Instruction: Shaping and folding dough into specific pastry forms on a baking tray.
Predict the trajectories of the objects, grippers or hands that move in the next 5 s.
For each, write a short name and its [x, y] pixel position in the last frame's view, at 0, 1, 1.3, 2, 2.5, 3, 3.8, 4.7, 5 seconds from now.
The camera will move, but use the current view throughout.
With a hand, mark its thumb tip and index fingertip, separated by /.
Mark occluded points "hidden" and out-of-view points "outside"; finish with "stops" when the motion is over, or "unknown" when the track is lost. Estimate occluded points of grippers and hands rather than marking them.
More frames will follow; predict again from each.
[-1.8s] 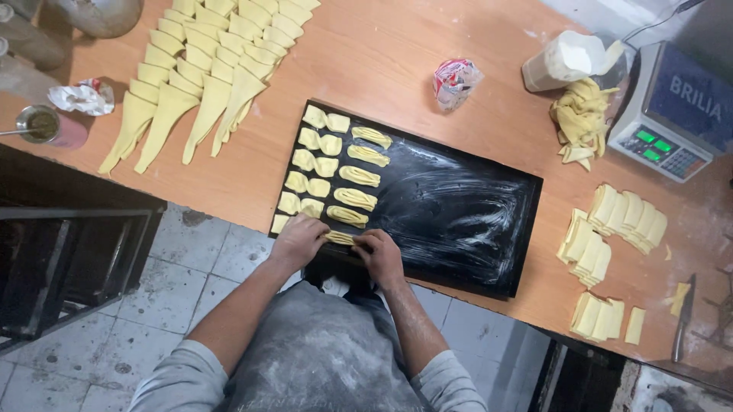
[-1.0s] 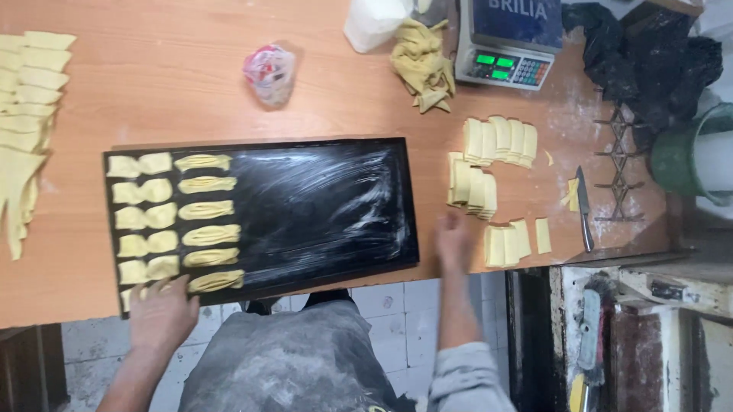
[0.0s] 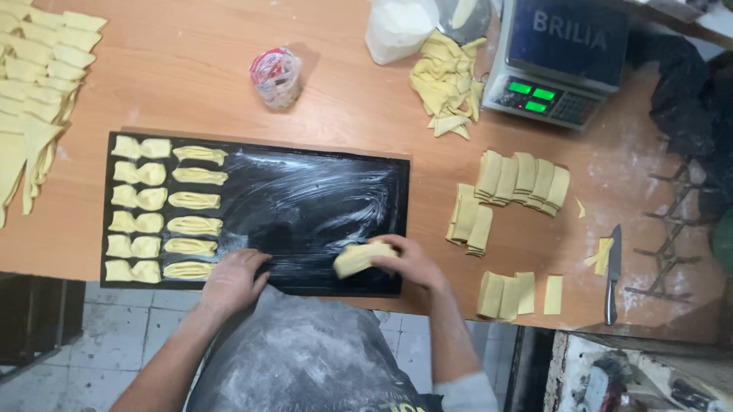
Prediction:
dough strip (twisted V pastry): [364, 257] [286, 241] [272, 202] [268, 156] [269, 157] [265, 162] stops
dough strip (twisted V pastry): hidden [378, 247] [378, 247] [378, 247] [378, 247] [353, 256] [281, 216] [278, 186] [274, 183]
left hand: [267, 273]/[266, 255] [260, 255]/[264, 250] [248, 196]/[257, 192] [256, 152]/[250, 142] [244, 167]/[255, 153] [230, 255]/[250, 236] [244, 198]/[251, 194] [249, 170]/[238, 170] [238, 189]/[239, 180]
right hand: [375, 257]/[373, 239] [266, 252]/[270, 233] [257, 208]/[260, 194] [265, 155]/[269, 144] [276, 168]/[271, 153] [337, 247]/[350, 235] [256, 217]/[261, 206] [263, 178]/[270, 169] [262, 185]/[261, 175]

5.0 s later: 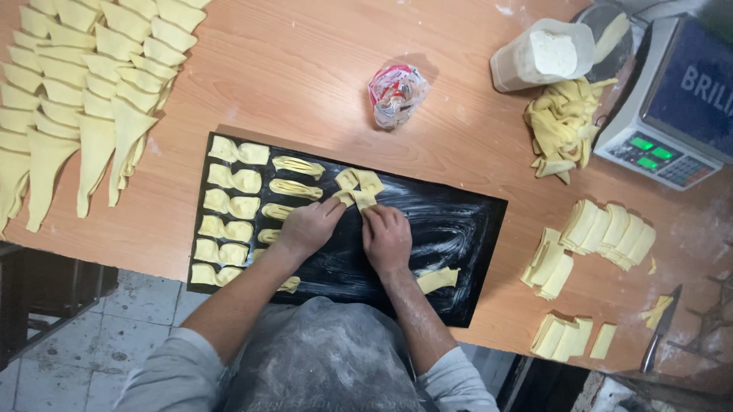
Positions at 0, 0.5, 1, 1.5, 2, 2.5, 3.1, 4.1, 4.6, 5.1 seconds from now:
dough strip (twisted V pastry): [438, 279] [438, 279] [438, 279] [427, 296] [374, 317] [343, 229] [346, 219] [345, 231] stops
dough strip (twisted V pastry): hidden hidden hidden hidden [434, 277] [434, 277] [434, 277] [430, 288] [372, 308] [346, 250]
left hand: [336, 215]/[337, 204] [324, 222]/[341, 203] [328, 223]/[342, 207] [318, 287]/[334, 275] [365, 324]/[367, 313] [335, 227]/[330, 220] [338, 216]/[331, 208] [312, 308]/[329, 290] [354, 341]/[353, 332] [338, 256]/[332, 247]
right hand: [366, 218]/[368, 209] [366, 233]/[364, 208] [366, 236]/[362, 211] [440, 297]/[451, 286] [381, 319]/[379, 301] [355, 242]/[356, 235] [354, 232]/[358, 224] [439, 296]/[465, 286] [370, 332]/[371, 315] [353, 272]/[358, 261]

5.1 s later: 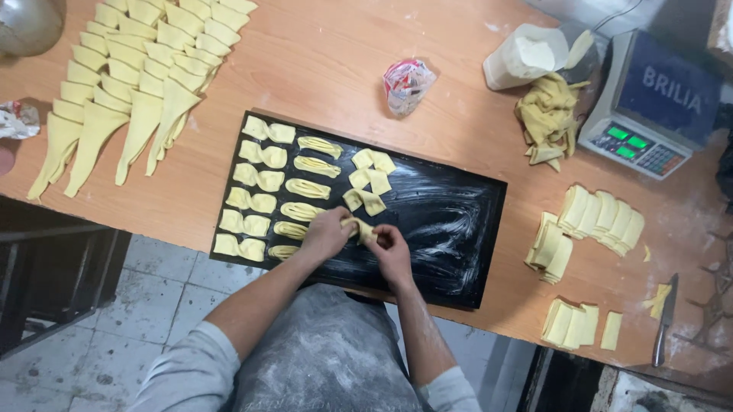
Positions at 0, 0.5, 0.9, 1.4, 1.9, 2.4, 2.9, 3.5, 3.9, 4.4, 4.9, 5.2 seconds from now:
dough strip (twisted V pastry): hidden hidden hidden hidden hidden hidden [445, 257] [395, 280] [351, 268] [354, 230] [352, 232] [350, 235]
left hand: [355, 223]/[349, 218] [351, 210]/[341, 203] [332, 237]/[343, 222] [327, 242]/[342, 226] [321, 282]/[334, 265] [356, 298]/[361, 283] [370, 304]/[373, 292] [391, 280]/[387, 274] [343, 260]/[344, 255] [347, 226]/[340, 220] [327, 249]/[345, 234] [324, 251]/[343, 235]
right hand: [368, 241]/[372, 233] [364, 222]/[370, 211] [368, 245]/[366, 230] [370, 252]/[359, 228] [556, 259]/[569, 249] [539, 264]/[547, 248] [451, 253]/[450, 238] [400, 282]/[400, 263] [356, 285]/[358, 279] [359, 237]/[366, 234] [362, 253]/[362, 237] [367, 255]/[363, 236]

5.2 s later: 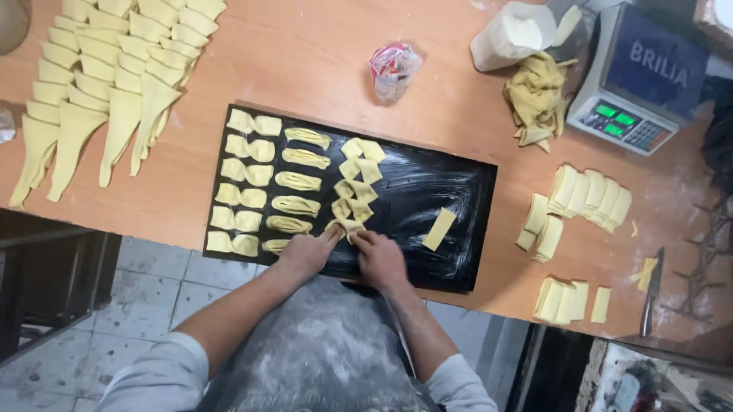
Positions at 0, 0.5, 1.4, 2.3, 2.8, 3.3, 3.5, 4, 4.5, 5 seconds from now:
dough strip (twisted V pastry): [439, 229] [425, 239] [344, 251] [344, 250] [351, 256] stops
dough strip (folded square pastry): hidden hidden hidden hidden hidden [524, 220] [498, 220] [394, 201] [401, 176] [399, 172]
left hand: [322, 246]/[339, 229] [323, 284]/[334, 269] [336, 249]/[331, 239] [315, 272]/[329, 250] [322, 282]/[334, 264] [372, 278]/[381, 258] [423, 260]/[425, 241] [395, 189]/[393, 184] [396, 158]/[387, 146] [402, 173]/[406, 159]
right hand: [365, 248]/[360, 229] [424, 240]/[433, 231] [356, 259]/[358, 254] [348, 272]/[349, 256] [439, 252]/[439, 255] [533, 228]/[536, 222] [529, 219]/[525, 212] [427, 198]/[425, 192] [428, 167]/[438, 162] [407, 174]/[412, 155]

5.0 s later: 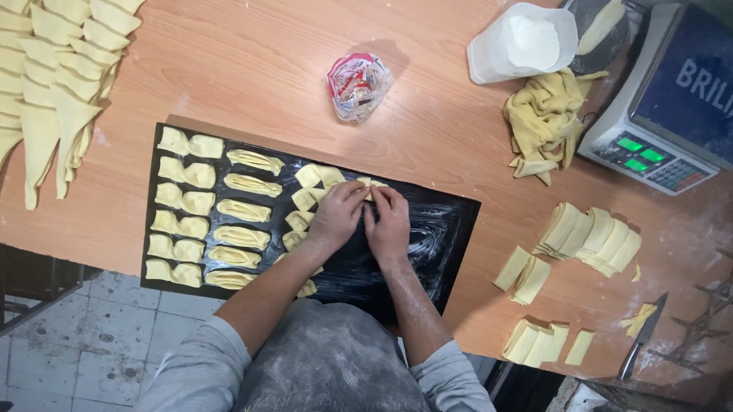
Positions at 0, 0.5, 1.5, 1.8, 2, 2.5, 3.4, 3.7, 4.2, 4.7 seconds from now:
dough strip (folded square pastry): [511, 269] [511, 269] [376, 254] [367, 220] stops
dough strip (folded square pastry): [531, 280] [531, 280] [531, 280] [531, 280] [531, 280] [531, 280] [531, 280] [537, 276] [421, 277] [375, 301]
left hand: [361, 205]/[366, 188] [355, 214]/[365, 202] [359, 255]/[369, 245] [343, 217]/[338, 206] [344, 212]/[338, 201] [348, 213]/[339, 202] [357, 236]/[357, 229] [335, 288]/[337, 279] [330, 311]/[334, 299] [358, 295]/[355, 262]
right hand: [366, 206]/[373, 186] [379, 225]/[380, 201] [401, 270]/[399, 257] [395, 232]/[402, 220] [387, 224]/[398, 209] [381, 221]/[393, 211] [491, 245]/[498, 240] [520, 275]/[542, 275] [423, 269]/[431, 249] [388, 299]/[390, 281]

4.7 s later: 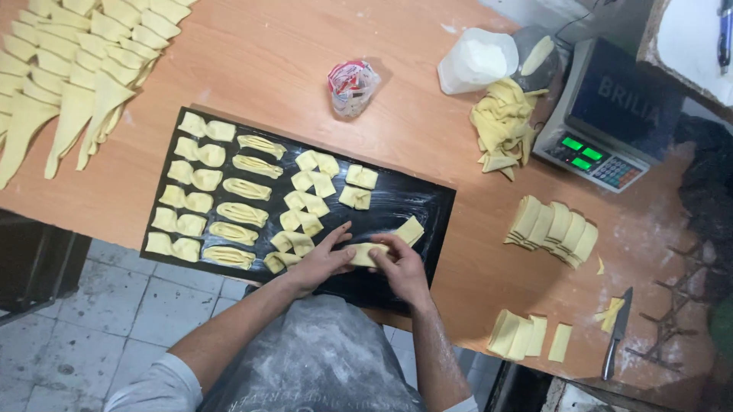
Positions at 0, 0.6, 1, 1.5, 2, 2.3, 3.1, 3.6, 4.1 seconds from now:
dough strip (folded square pastry): [366, 254] [356, 219] stops
dough strip (folded square pastry): [407, 232] [407, 232] [407, 232] [407, 232] [407, 232] [409, 234] [356, 255] [355, 233] [354, 231]
left hand: [351, 249]/[348, 226] [334, 210]/[331, 202] [342, 209]/[337, 198] [348, 213]/[346, 202] [347, 233]/[353, 215] [340, 239]/[339, 237] [342, 250]/[347, 235] [334, 226]/[327, 218] [335, 229]/[330, 218]
right hand: [378, 251]/[379, 238] [378, 225]/[389, 218] [371, 213]/[383, 214] [364, 220]/[372, 211] [364, 235]/[368, 216] [385, 254]/[397, 241] [373, 260]/[374, 249] [372, 239]/[382, 232] [369, 237]/[381, 236]

